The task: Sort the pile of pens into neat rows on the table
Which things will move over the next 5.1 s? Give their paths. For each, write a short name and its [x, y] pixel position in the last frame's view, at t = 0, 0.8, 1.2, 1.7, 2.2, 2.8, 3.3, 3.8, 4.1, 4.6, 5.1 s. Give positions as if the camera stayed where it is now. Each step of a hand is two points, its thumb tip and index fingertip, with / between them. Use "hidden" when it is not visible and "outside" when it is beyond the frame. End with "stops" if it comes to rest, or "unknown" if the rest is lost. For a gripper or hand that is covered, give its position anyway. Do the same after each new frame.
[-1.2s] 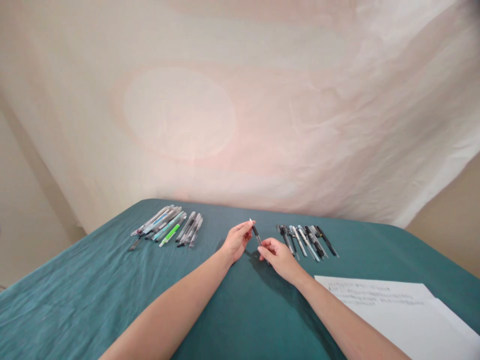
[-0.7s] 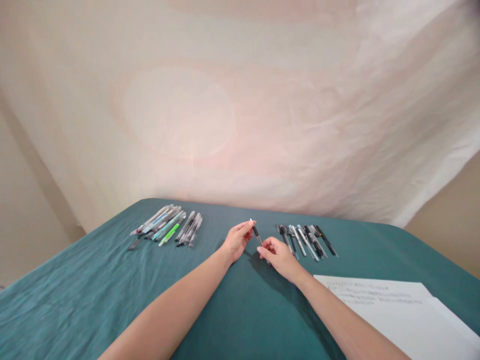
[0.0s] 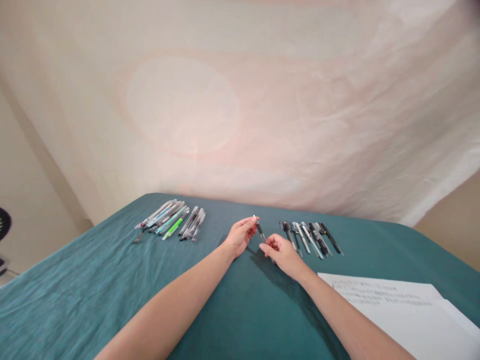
clear pen with black grip: [263, 235] [266, 237] [264, 239] [260, 243] [282, 229] [278, 233] stops
thin black ink refill: hidden hidden hidden [231, 207] [259, 237] [266, 244] [276, 243] stops
left hand: [255, 220]/[257, 219] [255, 219]/[256, 220] [255, 221]/[255, 224] [218, 195]/[218, 199] [249, 216]/[249, 221] [258, 222]/[258, 226] [257, 222]/[260, 225] [265, 229]/[269, 234] [267, 231]/[270, 240] [261, 226]/[267, 235] [261, 225]/[267, 235]
right hand: [262, 246]/[266, 248] [263, 245]/[265, 248] [261, 247]/[263, 250] [260, 252]/[260, 255] [278, 234]/[280, 227] [265, 235]/[264, 240] [278, 234]/[278, 243] [273, 227]/[270, 228] [268, 231]/[265, 231] [288, 228]/[285, 230] [287, 225]/[283, 226]

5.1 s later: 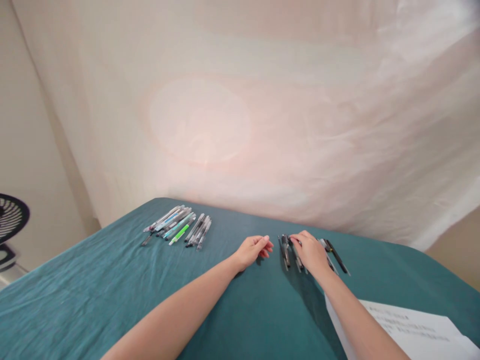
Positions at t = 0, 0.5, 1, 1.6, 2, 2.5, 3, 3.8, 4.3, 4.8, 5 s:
clear pen with frosted grip: [204, 233] [204, 233] [219, 237] [238, 242] [270, 246] stops
left hand: [268, 237]/[273, 248] [255, 232]/[253, 234] [212, 223]/[212, 222] [247, 233]/[245, 237] [266, 239]/[269, 238] [261, 234]/[267, 233] [260, 234]/[265, 233] [259, 232]/[266, 231] [258, 233]/[262, 232] [259, 233]/[260, 235] [257, 231]/[263, 231]
right hand: [293, 239]/[289, 239] [267, 260]/[261, 262] [267, 260]/[260, 261] [265, 259]/[261, 260] [270, 251]/[265, 260] [270, 254]/[265, 261] [270, 254]/[266, 264] [271, 255]/[265, 260] [269, 254]/[266, 263] [269, 256]/[269, 259] [270, 255]/[269, 257]

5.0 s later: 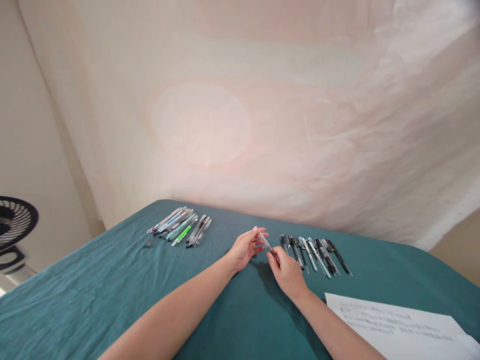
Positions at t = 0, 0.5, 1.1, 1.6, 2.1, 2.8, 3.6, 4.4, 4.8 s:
left hand: [258, 231]/[264, 231] [258, 232]/[261, 234] [258, 232]/[255, 240] [263, 236]/[264, 240] [260, 232]/[265, 229] [258, 233]/[256, 241] [265, 241]/[266, 241] [261, 235]/[264, 236] [260, 235]/[258, 241]

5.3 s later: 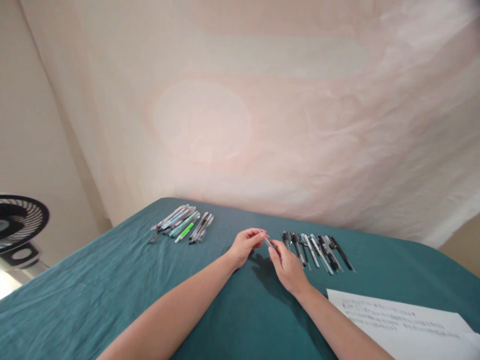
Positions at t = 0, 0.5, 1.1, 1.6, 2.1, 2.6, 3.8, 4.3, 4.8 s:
left hand: [264, 235]/[267, 234] [263, 233]/[268, 232] [262, 231]/[266, 235] [263, 233]/[268, 233] [269, 240]/[265, 228] [265, 235]/[261, 223] [265, 237]/[264, 229] [265, 236]/[266, 238] [266, 236]/[266, 240]

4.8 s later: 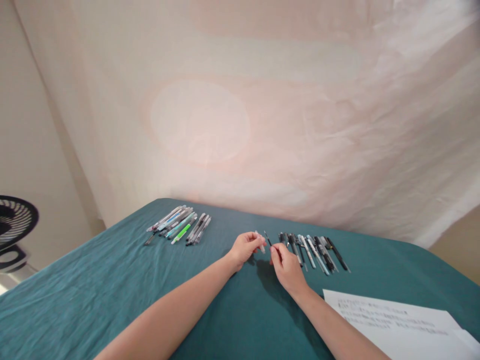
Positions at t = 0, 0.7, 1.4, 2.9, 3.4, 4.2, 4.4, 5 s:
clear pen with frosted grip: [273, 249] [274, 255] [285, 247] hidden hidden hidden hidden hidden
thin black ink refill: [267, 238] [250, 229] [259, 244] [267, 250] [271, 252] [278, 246] [278, 247] hidden
frosted pen grip section: [260, 243] [239, 225] [252, 235] [263, 252] [267, 246] [273, 244] stops
left hand: [263, 237]/[264, 241] [244, 222]/[246, 226] [255, 232]/[257, 235] [268, 246]/[267, 250] [271, 241]/[271, 245] [277, 239]/[276, 242] [276, 239]/[275, 242] [279, 239]/[276, 247]
right hand: [274, 250]/[270, 253] [270, 254]/[268, 250] [280, 245]/[279, 240] [281, 246]/[280, 245] [281, 270]/[279, 253] [281, 266]/[279, 259] [280, 264]/[277, 262] [287, 245]/[284, 248]

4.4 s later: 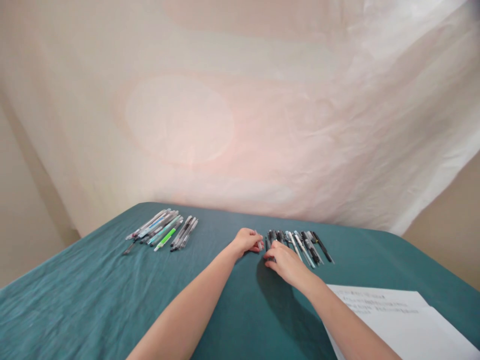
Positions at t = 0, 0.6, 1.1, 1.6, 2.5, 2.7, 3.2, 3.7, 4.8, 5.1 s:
frosted pen grip section: [260, 244] [263, 243] [263, 234] [264, 235] [266, 238] stops
clear pen with whitish end: [184, 233] [184, 233] [184, 233] [184, 233] hidden hidden [192, 224] [226, 230] [248, 265] [248, 265]
left hand: [264, 238]/[263, 242] [267, 238]/[264, 246] [265, 231]/[264, 241] [265, 228]/[262, 235] [204, 222]/[203, 221] [190, 223]/[190, 224] [190, 228]/[185, 229] [232, 224]/[230, 230] [269, 250]/[263, 260] [268, 250]/[264, 258]
right hand: [268, 263]/[265, 261] [274, 244]/[271, 246] [277, 243]/[273, 245] [277, 243]/[272, 244] [252, 272]/[249, 275] [252, 272]/[250, 276] [253, 272]/[250, 276] [253, 271]/[249, 274] [271, 245]/[264, 247] [269, 246]/[264, 250]

